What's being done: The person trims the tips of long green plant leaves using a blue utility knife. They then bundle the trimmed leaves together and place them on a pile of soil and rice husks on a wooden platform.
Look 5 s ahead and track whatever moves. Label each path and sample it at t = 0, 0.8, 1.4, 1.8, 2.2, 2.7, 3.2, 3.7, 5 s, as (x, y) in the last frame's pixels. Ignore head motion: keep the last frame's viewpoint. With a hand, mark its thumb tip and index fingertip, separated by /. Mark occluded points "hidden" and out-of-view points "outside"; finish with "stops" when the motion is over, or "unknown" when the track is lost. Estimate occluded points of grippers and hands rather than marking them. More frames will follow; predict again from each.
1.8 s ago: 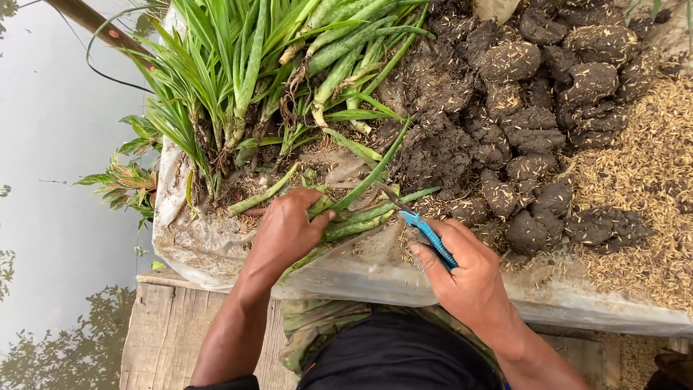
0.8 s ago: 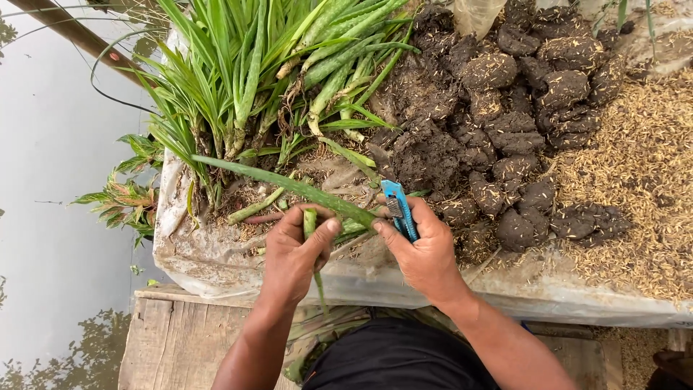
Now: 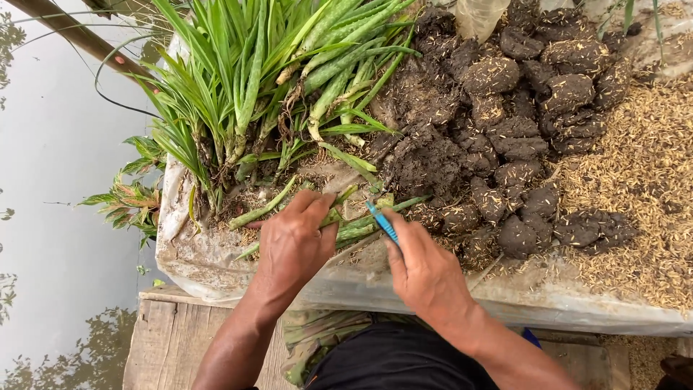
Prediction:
blue utility knife: (383, 224) (365, 229) (366, 227) (366, 231) (411, 218) (364, 208) (401, 204) (381, 224) (365, 229)
long curved aloe leaf: (325, 217) (330, 217) (305, 244) (302, 252) (299, 243) (274, 272) (285, 269) (310, 265) (314, 235)
aloe leaf with blunt tip: (392, 209) (392, 209) (392, 209) (392, 209) (392, 209) (359, 221) (343, 194) (334, 218) (325, 218)
aloe leaf with thin yellowish tip: hidden hidden (307, 268) (306, 269) (288, 222) (234, 206) (237, 221) (272, 214) hidden
left hand: (330, 214)/(332, 192) (329, 218)/(328, 199) (329, 217)/(333, 217) (325, 216)/(330, 205) (292, 192)/(304, 193) (273, 200)/(269, 200) (273, 204)/(273, 189) (310, 193)/(307, 183) (324, 218)/(320, 201)
right hand: (389, 242)/(389, 206) (389, 259)/(380, 218) (394, 251)/(383, 212) (387, 246)/(380, 214) (414, 234)/(415, 202) (393, 216)/(381, 203) (394, 215)/(393, 209) (374, 242)/(371, 225) (392, 251)/(379, 214)

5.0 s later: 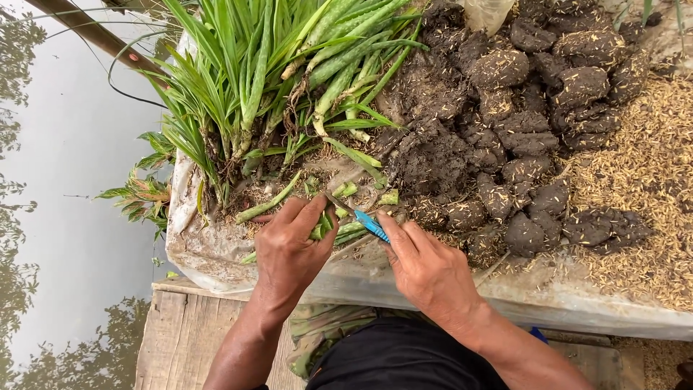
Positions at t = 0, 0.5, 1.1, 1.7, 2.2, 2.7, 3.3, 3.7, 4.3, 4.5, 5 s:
blue utility knife: (370, 225) (366, 222) (367, 229) (396, 214) (393, 248) stops
long curved aloe leaf: (319, 231) (327, 234) (297, 287) (266, 291) (326, 255) (397, 187) (334, 220) stops
aloe leaf with blunt tip: (330, 213) (331, 214) (294, 265) (270, 261) (357, 189) (459, 197) (560, 187) (376, 199) (265, 164) (261, 165) (306, 175)
aloe leaf with thin yellowish tip: hidden hidden (284, 218) (253, 210) hidden hidden (351, 199) (351, 199) (354, 197) (350, 193) (420, 126)
left hand: (329, 213)/(325, 196) (332, 218)/(328, 199) (322, 221)/(325, 216) (299, 210)/(303, 192) (381, 204)/(382, 152) (411, 203)/(416, 152) (449, 270)/(453, 252) (433, 239)/(441, 213) (314, 201)/(314, 184) (311, 202)/(311, 185) (360, 212)/(360, 198)
right hand: (397, 248)/(384, 210) (393, 242)/(379, 207) (388, 242)/(377, 209) (416, 229)/(411, 197) (392, 206)/(382, 178) (511, 199)/(504, 185) (681, 229)/outside (461, 253)/(465, 237) (400, 184)/(395, 182) (396, 191)/(402, 188) (404, 195)/(402, 185)

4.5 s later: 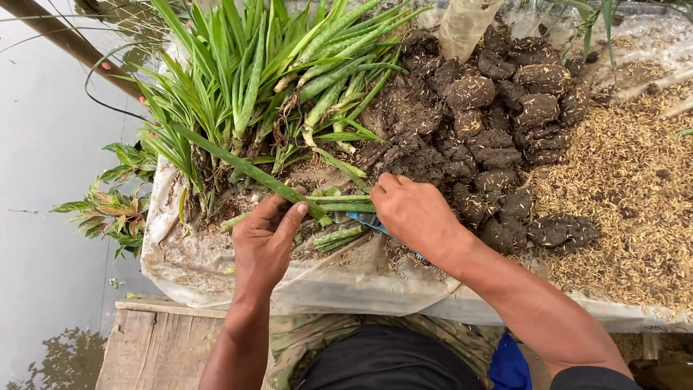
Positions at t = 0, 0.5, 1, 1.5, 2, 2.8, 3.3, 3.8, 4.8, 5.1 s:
aloe leaf with blunt tip: (252, 171) (297, 180) (320, 166) (322, 163) (352, 166) (315, 197) (347, 139) (340, 131) (410, 151) (410, 159)
aloe leaf with thin yellowish tip: (336, 199) (404, 135) (380, 146) (382, 156) (405, 143) (355, 136) (361, 153) (351, 154) (330, 169) (330, 171)
left hand: (301, 207)/(300, 191) (349, 215)/(349, 202) (363, 209)/(361, 194) (365, 214)/(363, 198) (369, 222)/(363, 200) (354, 213)/(346, 191) (370, 224)/(363, 202) (364, 221)/(352, 190) (355, 219)/(353, 204) (355, 220)/(353, 207)
right hand: (378, 197)/(384, 196) (389, 198)/(387, 190) (376, 206)/(372, 198) (370, 220)/(374, 200) (374, 216)/(376, 199) (382, 219)/(383, 209) (413, 195)/(413, 183) (371, 224)/(374, 199) (371, 223)/(373, 214) (370, 226)/(374, 217)

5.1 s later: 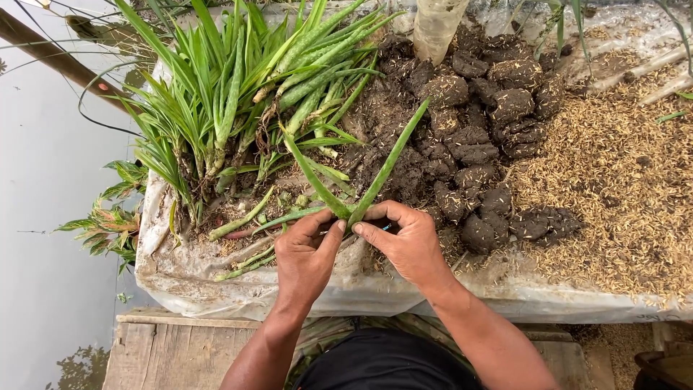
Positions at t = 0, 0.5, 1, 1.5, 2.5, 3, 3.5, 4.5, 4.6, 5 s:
blue utility knife: (358, 227) (358, 227) (358, 227) (358, 227) (358, 227) (358, 227) (358, 227) (361, 226) (375, 221) (373, 235)
long curved aloe leaf: (298, 214) (298, 214) (298, 214) (298, 214) (298, 214) (298, 214) (318, 213) (308, 195) (320, 160) (364, 123)
aloe leaf with blunt tip: (390, 163) (386, 158) (407, 163) (374, 151) (350, 170) (373, 163) (273, 150) (208, 140) (191, 149) (268, 152)
aloe leaf with thin yellowish tip: (312, 178) (318, 176) (292, 193) (313, 172) (303, 179) (320, 177) (225, 181) (147, 185) (123, 189) (230, 187)
left hand: (339, 224)/(337, 211) (346, 224)/(340, 212) (343, 227)/(340, 213) (345, 220)/(343, 207) (348, 233)/(347, 210) (346, 231)/(343, 211) (284, 222)/(280, 203) (254, 226)/(245, 205) (254, 225)/(244, 203) (292, 226)/(286, 204)
right hand: (354, 229)/(358, 221) (354, 232)/(360, 223) (365, 219)/(369, 209) (355, 232)/(358, 215) (351, 242)/(357, 222) (352, 236)/(354, 222) (364, 214)/(361, 206) (406, 195)/(396, 192) (417, 193)/(406, 184) (412, 182)/(400, 173)

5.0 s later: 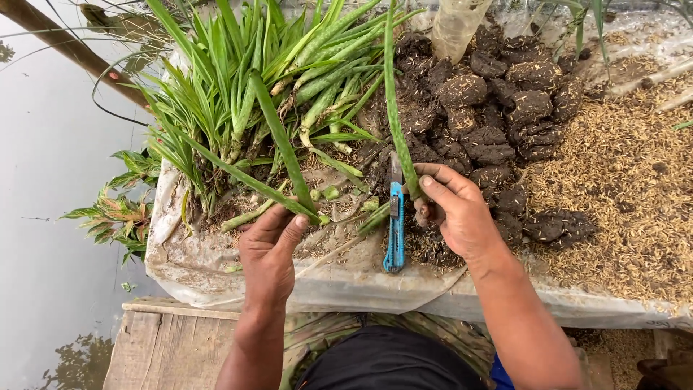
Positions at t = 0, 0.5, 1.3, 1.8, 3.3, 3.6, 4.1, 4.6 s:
long curved aloe leaf: (393, 114) (375, 132) (399, 120) (378, 123) (374, 132) (383, 138) (432, 158) (408, 151)
aloe leaf with blunt tip: (283, 144) (315, 147) (317, 162) (341, 175) (356, 165) (359, 178) (343, 185) (352, 164)
aloe leaf with thin yellowish tip: (244, 178) (268, 174) (273, 184) (292, 196) (304, 181) (302, 191) (287, 194) (287, 188)
left hand: (303, 219)/(298, 197) (326, 219)/(322, 199) (336, 219)/(331, 199) (346, 222)/(340, 204) (350, 228)/(352, 211) (349, 230)/(350, 213) (349, 221)/(347, 204) (348, 225)/(343, 208)
right hand: (424, 180)/(412, 170) (389, 210)/(371, 198) (361, 204)/(361, 204) (357, 208)/(354, 206) (354, 229)/(356, 212) (356, 232)/(358, 206) (360, 218)/(359, 203) (352, 227)/(351, 211)

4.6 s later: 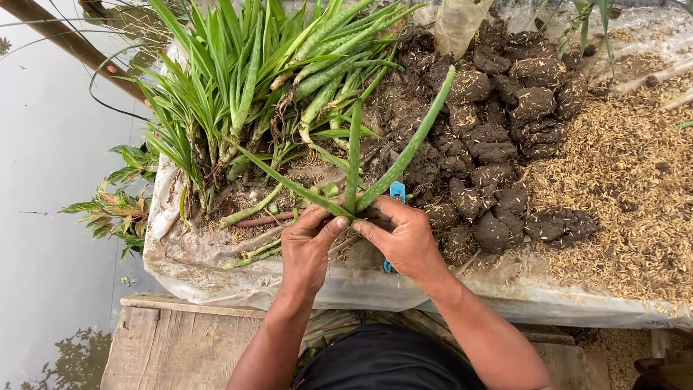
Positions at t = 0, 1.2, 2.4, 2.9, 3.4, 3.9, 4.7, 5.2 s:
blue utility knife: (394, 223) (394, 223) (321, 145) (306, 174) stops
long curved aloe leaf: (412, 146) (280, 119) (165, 140) (197, 131) (186, 140) (181, 145) (195, 141) (256, 125)
aloe leaf with blunt tip: (353, 159) (217, 146) (106, 195) (138, 184) (132, 197) (128, 202) (147, 196) (212, 180)
aloe leaf with thin yellowish tip: (287, 183) (183, 192) (113, 244) (138, 237) (135, 246) (134, 250) (139, 246) (200, 225)
short stubby aloe piece: hidden (375, 218) (375, 218) (377, 220) (351, 236) (333, 251) stops
thin pale green aloe leaf: (334, 159) (334, 159) (334, 159) (334, 159) (334, 159) (329, 156) (339, 129) (308, 192)
left hand: (348, 221)/(343, 204) (275, 213)/(272, 195) (207, 238)/(202, 227) (232, 237)/(218, 221) (227, 240)/(214, 224) (224, 242)/(210, 227) (234, 242)/(219, 226) (280, 226)/(267, 206)
right hand: (352, 223)/(352, 207) (420, 179)/(418, 157) (349, 178)/(347, 141) (403, 204)/(396, 205) (378, 240)/(373, 230) (364, 187)/(366, 180) (357, 152)/(355, 149) (317, 219)/(310, 204)

